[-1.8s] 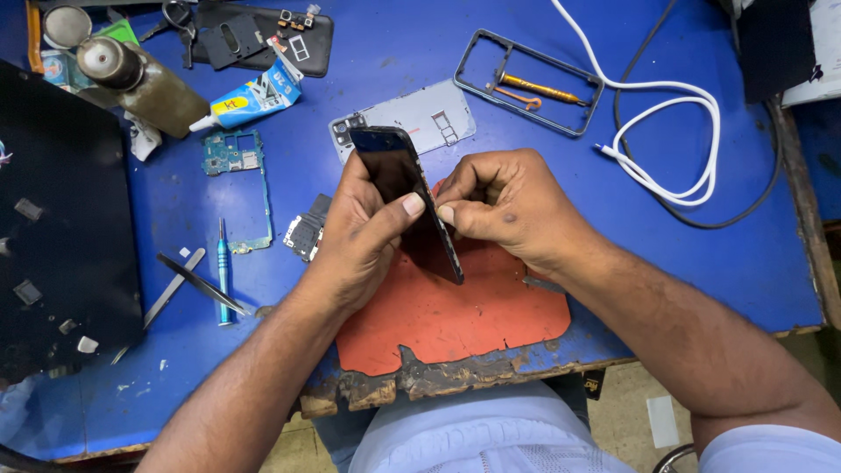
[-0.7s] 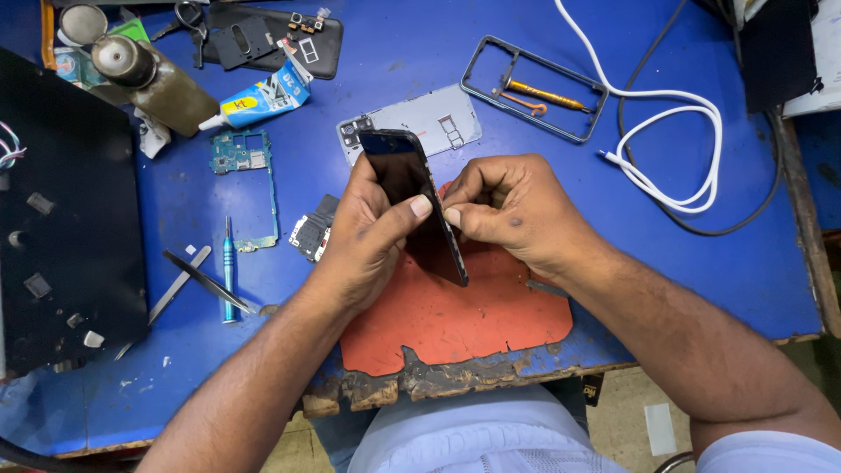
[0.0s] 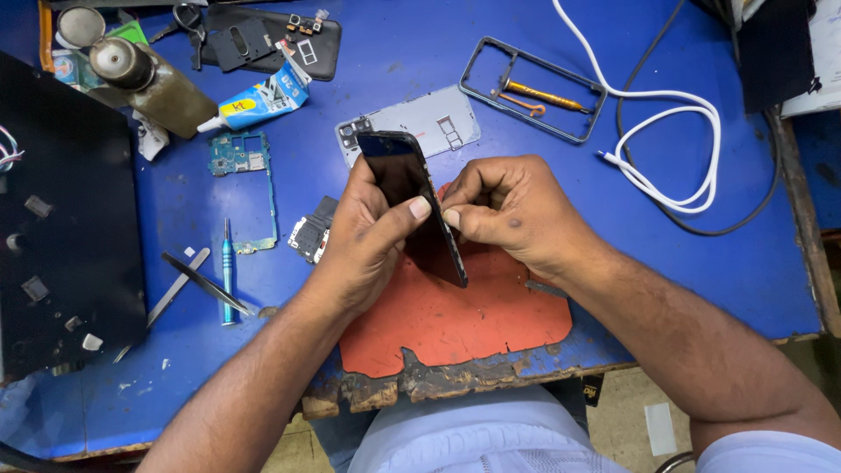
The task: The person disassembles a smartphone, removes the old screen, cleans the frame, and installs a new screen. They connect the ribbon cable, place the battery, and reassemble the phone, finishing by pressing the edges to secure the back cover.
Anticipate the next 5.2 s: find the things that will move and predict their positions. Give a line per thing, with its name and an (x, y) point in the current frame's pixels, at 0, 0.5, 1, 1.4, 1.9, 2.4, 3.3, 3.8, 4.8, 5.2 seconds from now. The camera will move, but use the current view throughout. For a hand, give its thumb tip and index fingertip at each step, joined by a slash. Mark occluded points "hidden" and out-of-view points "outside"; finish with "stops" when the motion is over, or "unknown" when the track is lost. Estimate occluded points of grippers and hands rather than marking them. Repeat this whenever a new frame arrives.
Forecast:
black Vivo smartphone: (415, 205) (415, 205) (415, 204) (415, 205) (413, 205) (412, 207) (414, 208) (398, 178) (398, 192) (411, 162)
left hand: (422, 205)/(411, 144) (422, 203)/(410, 143) (422, 203)/(411, 144) (422, 204)/(411, 145) (421, 204)/(410, 147) (420, 204)/(410, 156) (422, 206)/(410, 151) (365, 166)/(365, 131) (336, 165)/(353, 150) (328, 155)/(357, 133)
right hand: (453, 215)/(455, 214) (453, 215)/(455, 214) (453, 214)/(456, 213) (453, 215)/(455, 214) (450, 213)/(455, 212) (451, 215)/(453, 212) (452, 215)/(456, 213) (438, 219)/(427, 200) (441, 225)/(434, 210) (466, 181)/(456, 154)

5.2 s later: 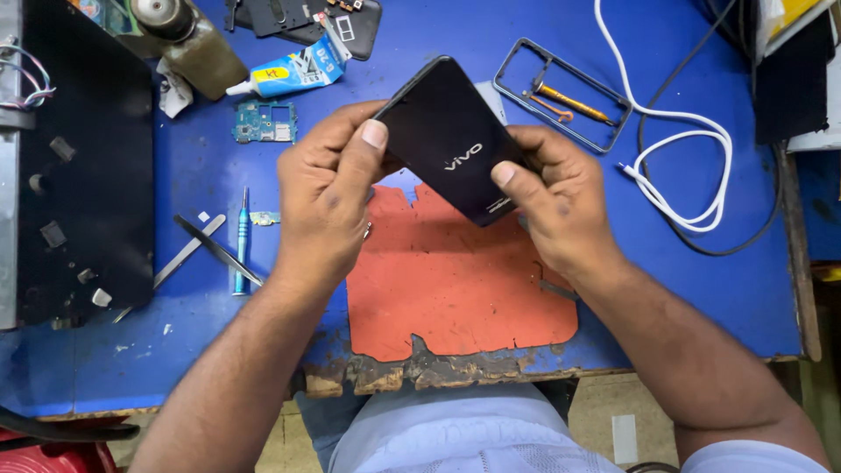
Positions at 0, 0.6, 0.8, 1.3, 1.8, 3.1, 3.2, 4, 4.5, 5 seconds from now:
black Vivo smartphone: (452, 143) (434, 196) (431, 206) (457, 190) (494, 174) (463, 235) (470, 223) (482, 215) (462, 248) (477, 244)
left hand: (376, 123)/(405, 105) (385, 133)/(353, 177) (370, 104)/(377, 165) (413, 150)/(425, 131) (420, 163)/(432, 153) (467, 208)/(454, 206) (464, 201)/(459, 203) (458, 204)/(447, 212) (453, 188)/(446, 211) (471, 198)/(503, 226)
right hand: (501, 171)/(494, 143) (468, 219)/(466, 180) (467, 220)/(463, 187) (494, 195)/(486, 163) (539, 147)/(546, 121) (485, 211)/(484, 188) (495, 198)/(496, 175) (503, 189)/(504, 144) (475, 221)/(469, 179) (498, 218)/(489, 176)

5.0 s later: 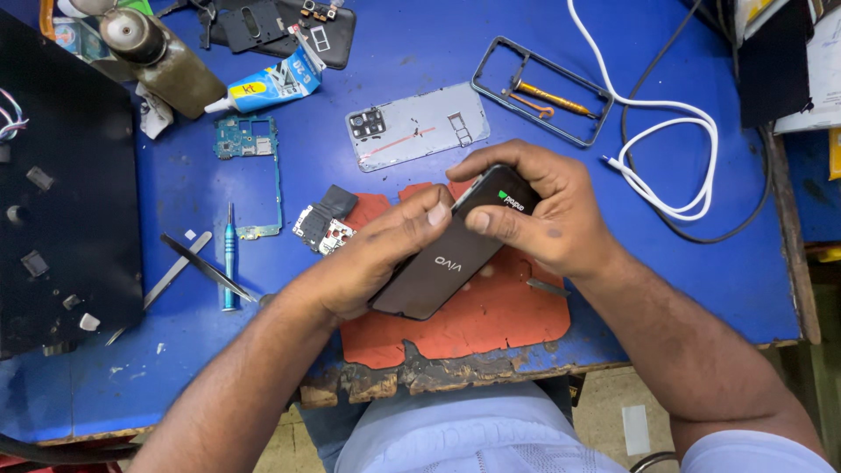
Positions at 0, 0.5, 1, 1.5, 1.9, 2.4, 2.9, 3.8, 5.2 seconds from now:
black Vivo smartphone: (455, 244) (454, 243) (443, 225) (378, 159) (442, 187) (456, 203) (455, 210) (450, 214) (454, 222)
small metal blade: (547, 286) (547, 286) (547, 286) (547, 286) (538, 279) (551, 275) (475, 154) (451, 131) (437, 177)
left hand: (443, 199)/(481, 224) (437, 199)/(482, 222) (414, 177)/(470, 191) (313, 108)/(396, 118) (393, 149)/(466, 162) (413, 168)/(486, 188) (420, 172)/(484, 192) (418, 176)/(480, 198) (436, 176)/(490, 180)
right hand: (473, 218)/(462, 175) (474, 215)/(462, 175) (512, 153)/(503, 113) (595, 147)/(582, 151) (541, 279)/(550, 270) (556, 281)/(559, 275) (498, 161)/(497, 153) (470, 152)/(462, 138) (460, 196)/(444, 176)

